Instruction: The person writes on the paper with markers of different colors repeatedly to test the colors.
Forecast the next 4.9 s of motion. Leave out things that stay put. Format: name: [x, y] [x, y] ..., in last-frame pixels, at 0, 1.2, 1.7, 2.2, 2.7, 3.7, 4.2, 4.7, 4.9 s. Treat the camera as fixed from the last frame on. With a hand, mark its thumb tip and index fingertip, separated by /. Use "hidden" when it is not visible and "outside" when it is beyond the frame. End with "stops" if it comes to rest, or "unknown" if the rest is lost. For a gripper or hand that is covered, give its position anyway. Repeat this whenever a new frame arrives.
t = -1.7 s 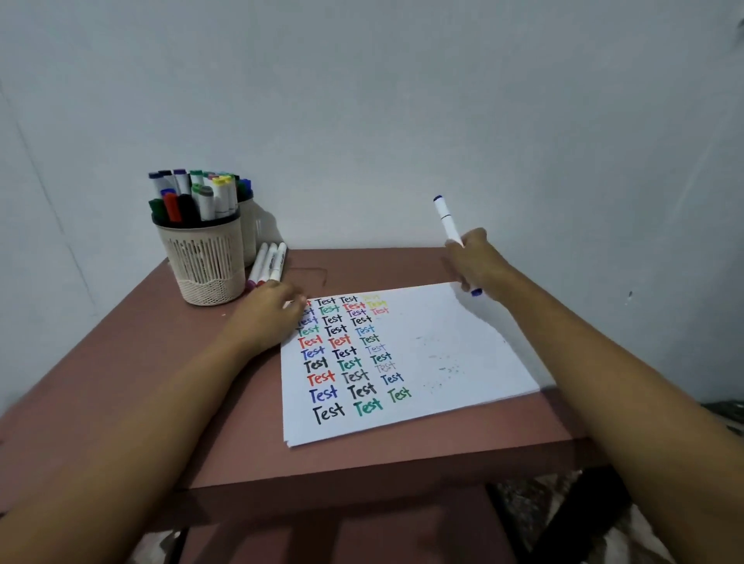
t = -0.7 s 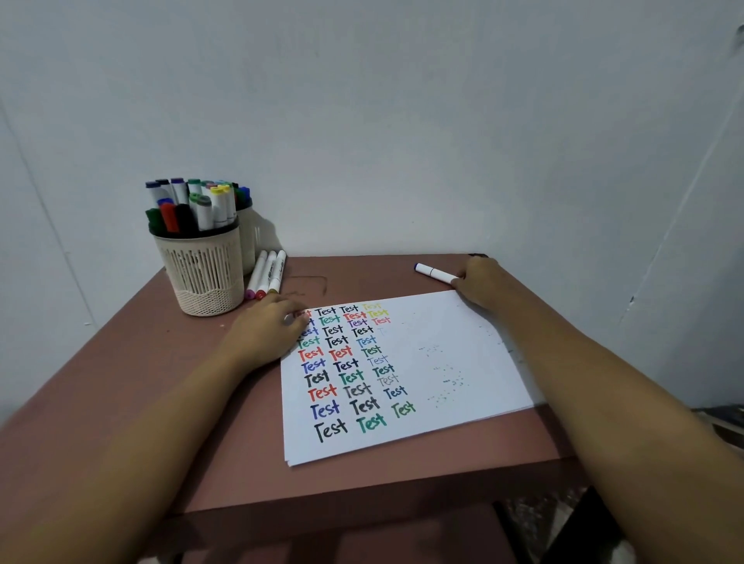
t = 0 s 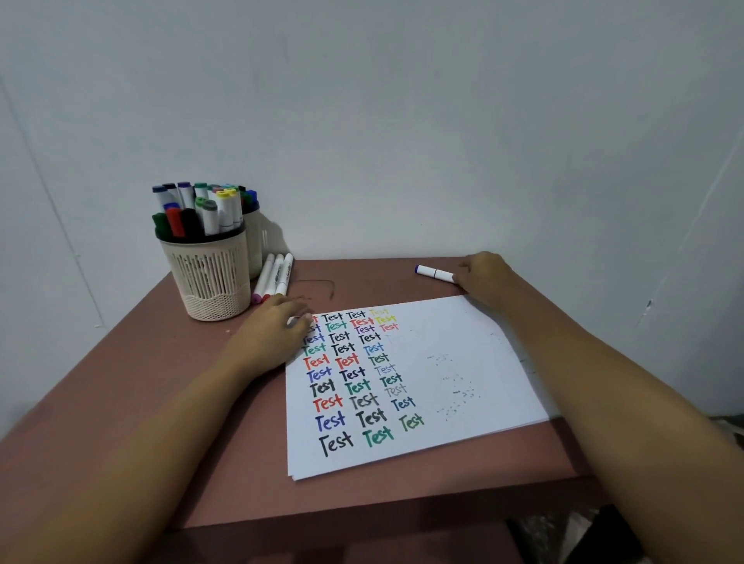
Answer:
white marker with olive-brown ends: [284, 276] [326, 269] [380, 295] [383, 295] [384, 292] [437, 286] stops
white cap of olive-brown marker: hidden hidden [342, 313] [342, 311] [335, 313] [285, 307] stops
left hand: [309, 312]/[312, 302] [305, 323]/[290, 309] [336, 316]/[332, 279] [345, 318]/[346, 311] [353, 313]/[355, 300] [295, 306]/[298, 305] stops
right hand: [463, 275]/[469, 284] [321, 269]/[335, 267] [409, 265]/[405, 282] [365, 291]/[361, 303] [370, 283]/[360, 292] [398, 312]/[407, 311] stops

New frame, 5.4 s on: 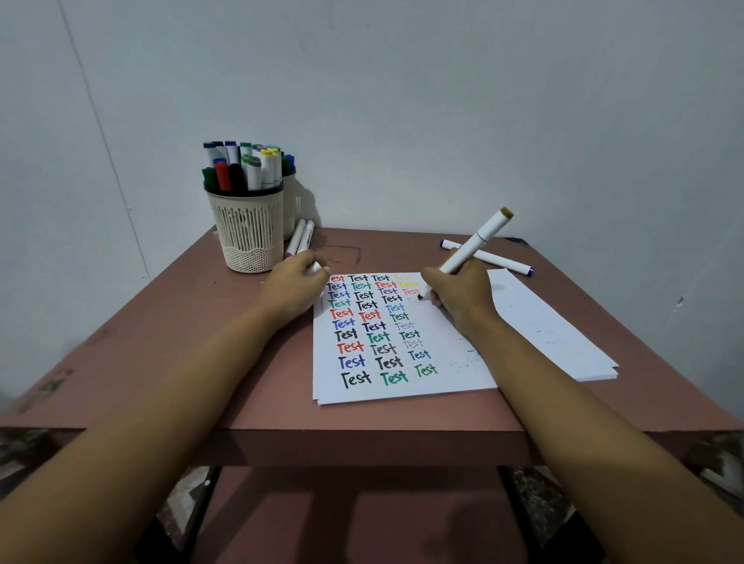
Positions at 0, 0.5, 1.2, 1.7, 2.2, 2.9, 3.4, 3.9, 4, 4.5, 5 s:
white marker with olive-brown ends: [466, 251] [463, 251] [470, 251] [476, 248] [434, 252] [416, 254] [414, 258] [461, 234] [476, 216] [476, 253] [477, 253]
white cap of olive-brown marker: [315, 267] [316, 268] [317, 269] [336, 260] [360, 277] [363, 276] [363, 277] [417, 269] [456, 272] hidden hidden
left hand: [325, 264]/[327, 266] [325, 265]/[328, 266] [327, 265]/[330, 266] [334, 255]/[352, 244] [369, 281]/[369, 236] [376, 281]/[359, 296] [377, 280]/[366, 297] [331, 277]/[321, 278] [327, 284]/[313, 288] [330, 287]/[318, 271] [331, 287]/[319, 273]
right hand: [425, 276]/[432, 278] [424, 276]/[436, 280] [427, 271]/[441, 266] [425, 246]/[438, 257] [403, 254]/[399, 255] [391, 253]/[387, 269] [389, 258]/[384, 274] [435, 236]/[435, 241] [456, 224]/[454, 228] [483, 252]/[484, 258] [486, 255]/[488, 259]

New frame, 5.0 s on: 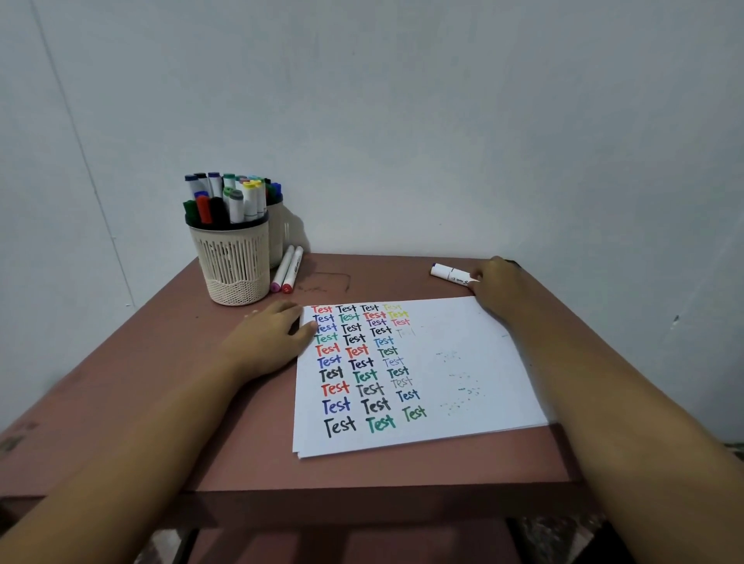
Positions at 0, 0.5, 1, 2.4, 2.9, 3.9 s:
white marker with red ends: [293, 269] [293, 269] [291, 265] [389, 284] [458, 270] [446, 282]
white cap of red marker: hidden hidden hidden [339, 306] [302, 294] [302, 297]
left hand: [317, 320]/[307, 303] [317, 320]/[304, 303] [316, 320]/[311, 308] [361, 305]/[343, 308] [314, 289]/[312, 291] [311, 295]/[311, 299]
right hand: [478, 280]/[479, 283] [347, 252]/[350, 248] [282, 275]/[288, 271] [372, 281]/[370, 292] [422, 267]/[434, 270] [405, 305]/[412, 305]

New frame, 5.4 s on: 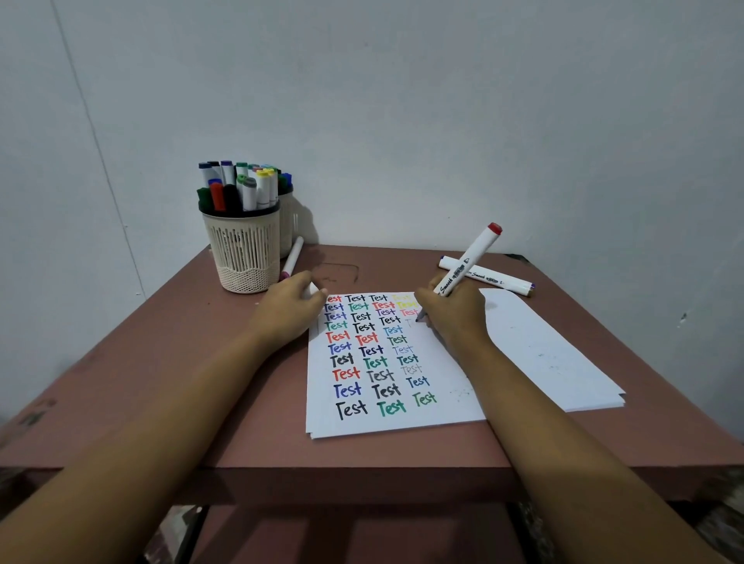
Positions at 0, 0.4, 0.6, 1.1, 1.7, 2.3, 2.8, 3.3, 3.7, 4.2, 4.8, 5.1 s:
white marker with red ends: [460, 269] [458, 266] [457, 266] [461, 270] [421, 279] [408, 278] [464, 251] [461, 272] [470, 269] [486, 279] stops
white marker with pink ends: [292, 258] [292, 258] [292, 258] [292, 258] [292, 258] [292, 258] [292, 258] [292, 258] [292, 258] [292, 258] [287, 262] [312, 249]
white cap of red marker: [313, 287] [313, 288] [313, 288] [331, 283] [356, 296] [359, 295] [427, 289] hidden hidden hidden hidden hidden
left hand: [323, 285]/[322, 290] [323, 286]/[322, 291] [324, 286]/[321, 291] [337, 280]/[340, 254] [365, 297]/[369, 255] [379, 295]/[366, 310] [334, 292]/[328, 271] [323, 304]/[316, 291] stops
right hand: [422, 295]/[425, 294] [425, 291]/[433, 296] [423, 292]/[429, 295] [404, 270]/[415, 280] [378, 283]/[378, 285] [380, 276]/[380, 288] [443, 249]/[446, 251] [473, 271]/[474, 273] [477, 270]/[478, 266] [420, 242]/[420, 242] [308, 271]/[282, 262] [314, 258]/[312, 258]

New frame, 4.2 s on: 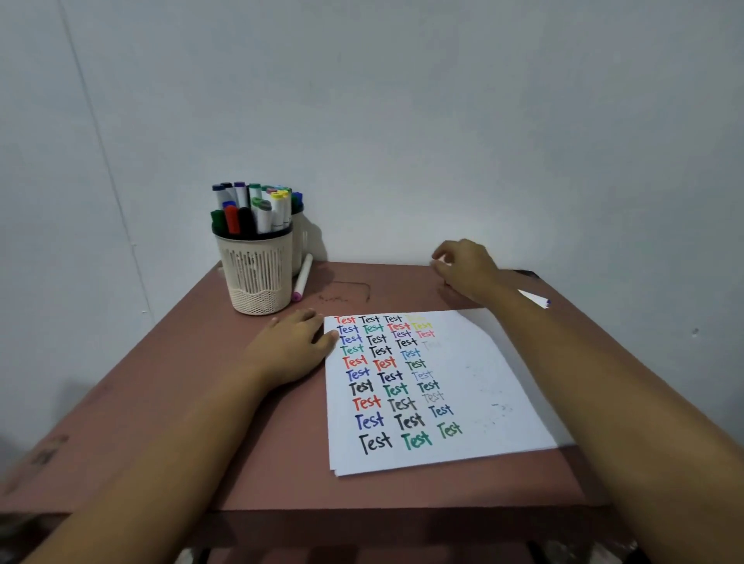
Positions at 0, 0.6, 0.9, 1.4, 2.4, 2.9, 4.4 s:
white marker with pink ends: [302, 278] [300, 282] [325, 269] [425, 267] [436, 300] [514, 293] [484, 298]
white cap of pink marker: hidden hidden hidden [381, 298] [378, 320] [328, 304] [330, 321]
left hand: [338, 329]/[327, 313] [339, 328]/[329, 310] [338, 328]/[329, 312] [352, 309]/[339, 285] [392, 323]/[382, 325] [338, 301]/[335, 300] [340, 319]/[340, 317]
right hand: [434, 261]/[433, 260] [320, 290]/[294, 281] [327, 277]/[324, 276] [432, 255]/[434, 258] [413, 290]/[404, 307] [457, 287]/[463, 289] [441, 321]/[449, 322]

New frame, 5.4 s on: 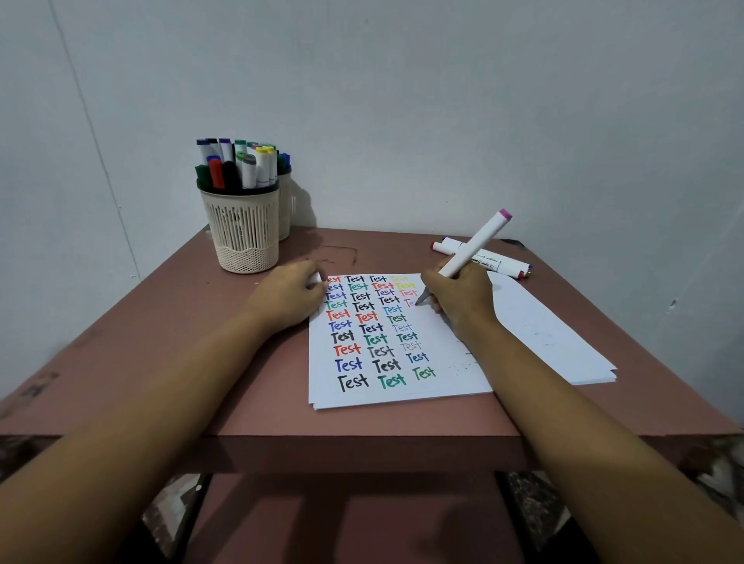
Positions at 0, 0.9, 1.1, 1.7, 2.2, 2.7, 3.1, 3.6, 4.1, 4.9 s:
white marker with red ends: [484, 262] [484, 262] [484, 262] [484, 262] [484, 262] [484, 262] [484, 262] [484, 262] [484, 262] [469, 225]
white marker with pink ends: [466, 254] [471, 249] [484, 249] [441, 255] [421, 257] [418, 258] [423, 253] [469, 215] [460, 250] [461, 249]
white cap of pink marker: [314, 278] [314, 272] [314, 260] [358, 276] [364, 271] [365, 268] [374, 265] [469, 268] hidden hidden
left hand: [326, 278]/[325, 276] [323, 271]/[320, 270] [324, 256]/[323, 249] [360, 275]/[366, 248] [366, 268]/[372, 271] [370, 262]/[374, 266] [370, 263]/[378, 263] [338, 265]/[333, 258] [340, 280]/[335, 268] [339, 281]/[334, 267]
right hand: [426, 278]/[431, 281] [435, 273]/[440, 275] [432, 252]/[444, 263] [408, 253]/[411, 257] [393, 255]/[390, 260] [394, 256]/[388, 260] [392, 253]/[386, 260] [456, 214]/[458, 220] [473, 256]/[468, 248] [465, 260]/[470, 255]

